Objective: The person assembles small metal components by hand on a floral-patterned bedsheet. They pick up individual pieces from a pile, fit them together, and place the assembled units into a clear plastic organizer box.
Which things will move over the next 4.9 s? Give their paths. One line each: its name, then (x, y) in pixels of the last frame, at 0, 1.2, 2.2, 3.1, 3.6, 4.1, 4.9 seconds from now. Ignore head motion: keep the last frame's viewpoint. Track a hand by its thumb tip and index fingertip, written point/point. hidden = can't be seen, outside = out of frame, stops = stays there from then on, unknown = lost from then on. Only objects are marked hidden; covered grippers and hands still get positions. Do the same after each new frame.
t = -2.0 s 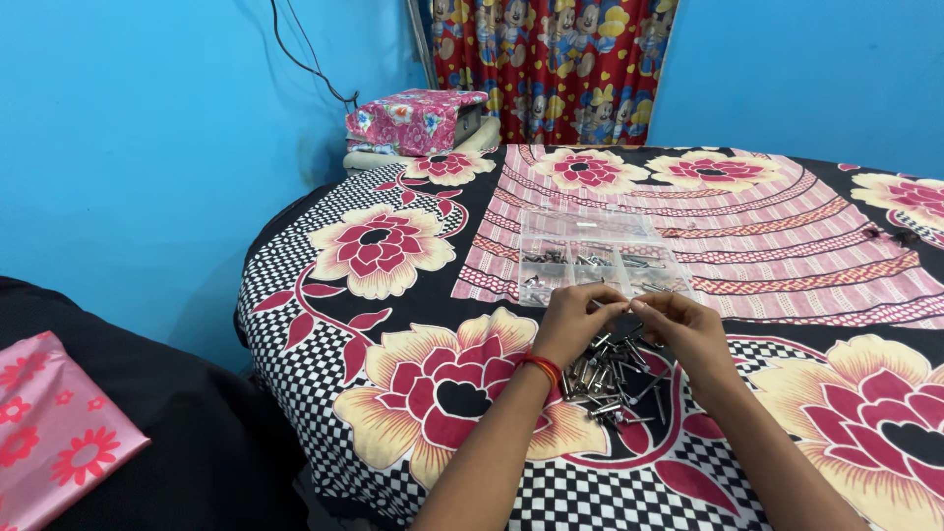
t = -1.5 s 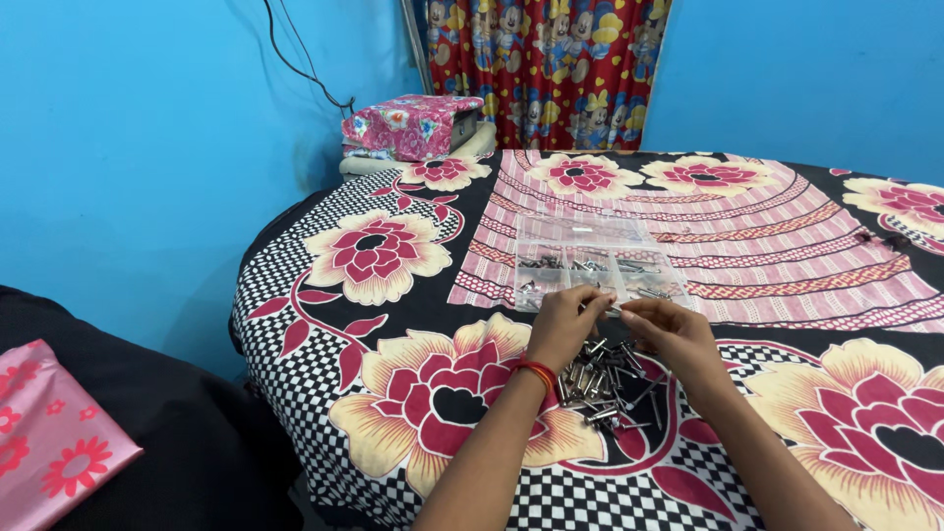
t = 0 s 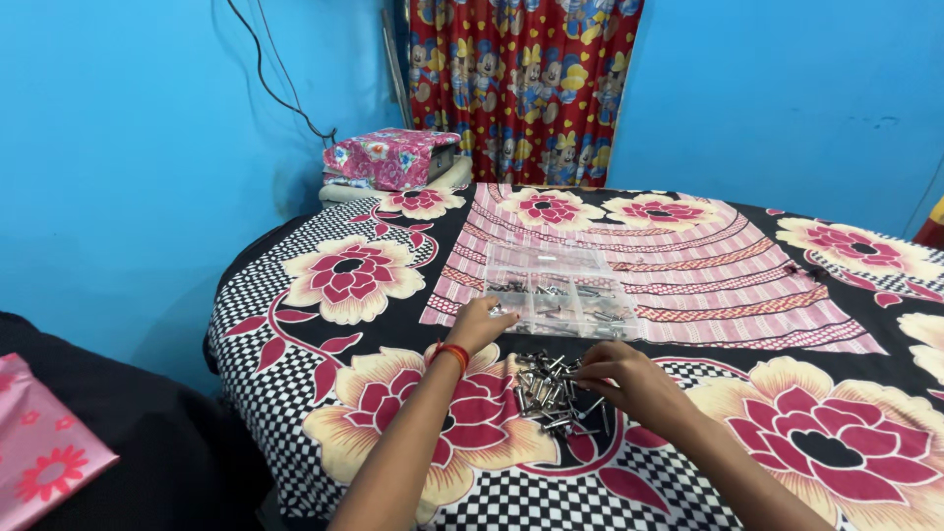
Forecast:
small metal bolt with nut: hidden (559, 363) (572, 332) (569, 345) (570, 334) stops
left hand: (515, 318)/(494, 300) (514, 299)/(511, 288) (564, 335)/(566, 334) (565, 345)/(565, 343) (564, 339)/(567, 328) (562, 341)/(568, 329) (560, 328)/(558, 331)
right hand: (582, 387)/(574, 376) (570, 377)/(565, 371) (580, 343)/(579, 332) (575, 350)/(577, 351) (581, 337)/(571, 330) (583, 339)/(576, 334) (578, 346)/(573, 331)

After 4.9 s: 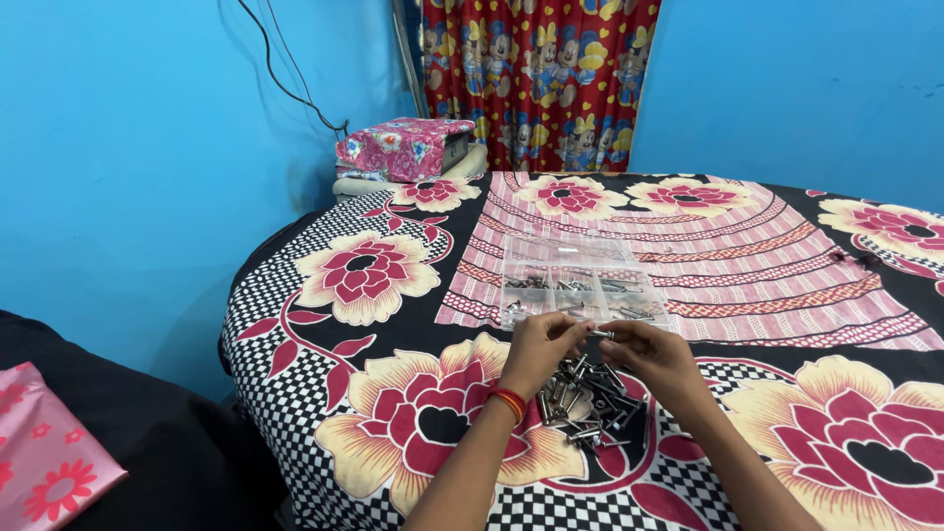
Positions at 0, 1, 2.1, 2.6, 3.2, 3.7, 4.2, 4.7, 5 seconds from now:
small metal bolt with nut: (602, 333) (610, 347) (596, 331) (585, 328) (632, 260) (627, 272) (585, 275) hidden hidden
left hand: (589, 328)/(587, 331) (605, 359)/(608, 338) (600, 319)/(589, 335) (591, 309)/(569, 330) (532, 264)/(522, 266) (526, 246)/(519, 251) (525, 243)/(524, 263) (526, 254)/(521, 282) (524, 262)/(524, 288)
right hand: (609, 347)/(604, 330) (603, 358)/(609, 349) (606, 346)/(602, 334) (595, 339)/(594, 323) (641, 267)/(646, 262) (635, 275)/(641, 271) (587, 275)/(595, 272) (617, 300)/(619, 296) (635, 340)/(631, 332)

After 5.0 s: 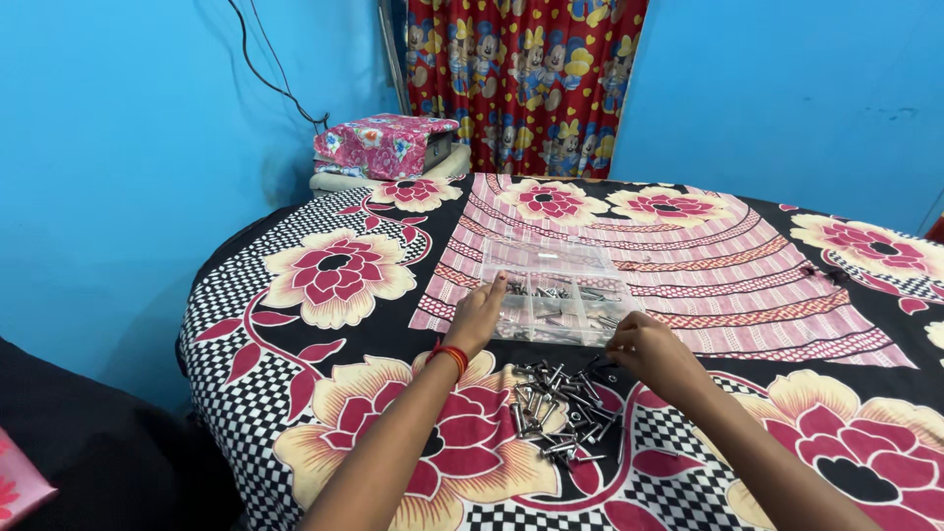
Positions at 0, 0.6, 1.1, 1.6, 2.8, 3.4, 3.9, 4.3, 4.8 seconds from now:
small metal bolt with nut: hidden (597, 345) (581, 336) (574, 344) (577, 339) (518, 294) hidden hidden hidden
left hand: (502, 274)/(502, 300) (528, 298)/(527, 292) (571, 343)/(576, 334) (570, 334)/(570, 338) (571, 344)/(571, 337) (497, 307)/(493, 297) (506, 323)/(498, 300) (509, 318)/(503, 298) (575, 334)/(575, 323)
right hand: (613, 357)/(609, 349) (600, 336)/(601, 332) (589, 341)/(584, 338) (584, 355)/(579, 340) (589, 342)/(587, 321) (528, 302)/(530, 293) (552, 366)/(548, 359) (556, 369)/(547, 360) (588, 350)/(585, 337)

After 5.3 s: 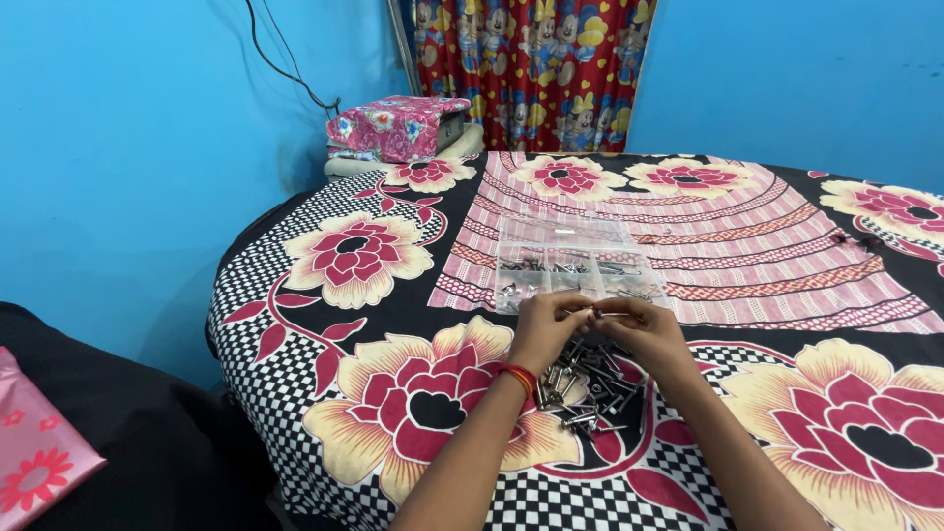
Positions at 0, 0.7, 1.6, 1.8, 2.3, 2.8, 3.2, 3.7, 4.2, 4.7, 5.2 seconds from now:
small metal bolt with nut: (594, 313) (595, 310) (595, 315) (599, 314) (600, 306) (569, 286) (545, 256) (527, 253) hidden hidden hidden
left hand: (588, 315)/(594, 303) (588, 308)/(588, 309) (593, 321)/(598, 309) (594, 323)/(597, 312) (593, 316)/(595, 303) (569, 276)/(567, 283) (518, 241)/(501, 228) (516, 253)/(506, 242) (533, 259)/(524, 243) (541, 276)/(531, 255) (571, 300)/(563, 279)
right hand: (601, 322)/(597, 307) (600, 322)/(593, 309) (596, 324)/(596, 313) (593, 324)/(599, 316) (607, 304)/(609, 304) (577, 296)/(578, 286) (549, 264)/(551, 259) (533, 255)/(536, 251) (615, 270)/(614, 267) (644, 302)/(640, 299) (659, 338)/(655, 334)

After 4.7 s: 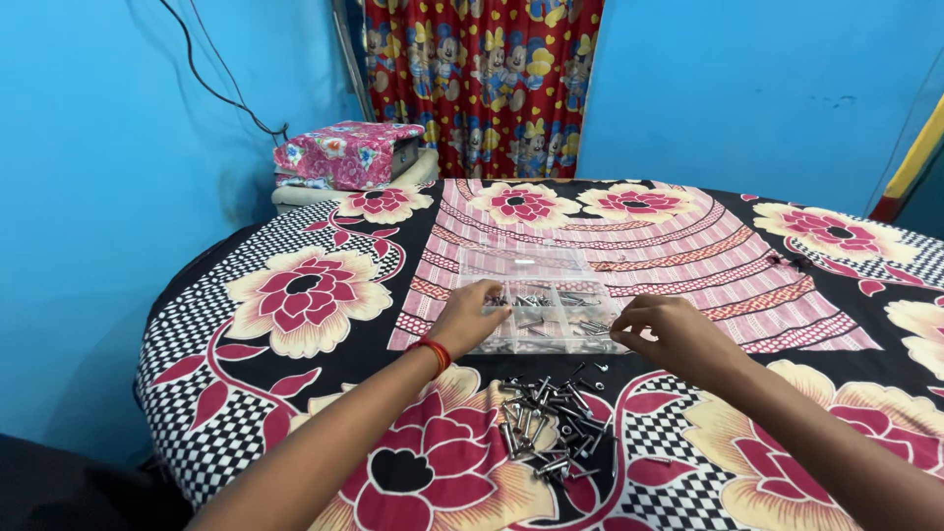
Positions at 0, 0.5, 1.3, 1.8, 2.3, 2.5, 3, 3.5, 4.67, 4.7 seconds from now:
left hand: (509, 310)/(498, 288) (542, 337)/(533, 314) (532, 437)/(519, 424) (527, 438)/(523, 428) (561, 378)/(560, 374) (569, 359)/(570, 347) (563, 367)/(565, 358) stops
right hand: (617, 336)/(613, 333) (635, 376)/(630, 370) (613, 410)/(601, 398) (606, 398)/(599, 386) (599, 361)/(589, 350) (602, 351)/(591, 336) (600, 372)/(590, 354) (596, 375)/(588, 359) stops

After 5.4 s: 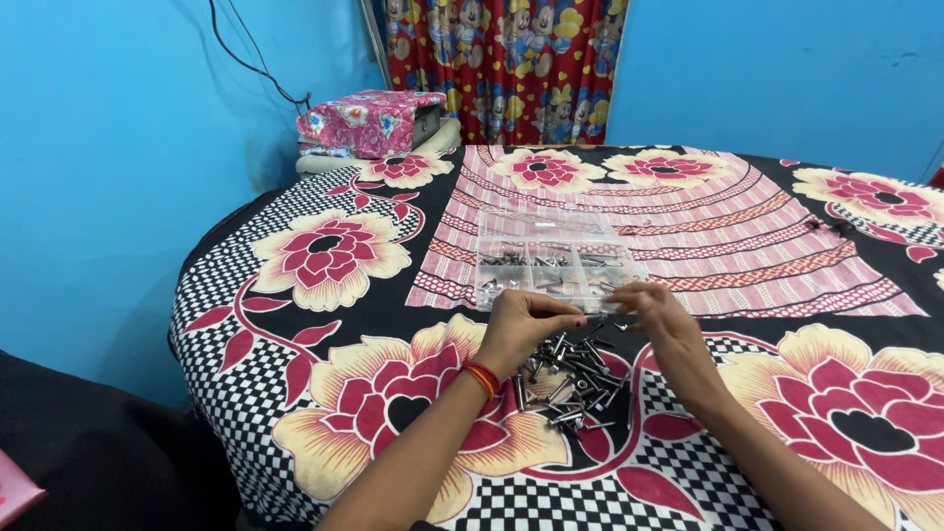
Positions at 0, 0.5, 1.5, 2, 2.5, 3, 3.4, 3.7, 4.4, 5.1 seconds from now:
right hand: (645, 298)/(610, 307) (643, 298)/(612, 305) (643, 300)/(617, 304) (650, 298)/(609, 306) (626, 314)/(601, 311) (643, 290)/(621, 289) (638, 297)/(608, 309) (607, 330)/(600, 319) (608, 328)/(604, 313) (598, 338)/(595, 314)

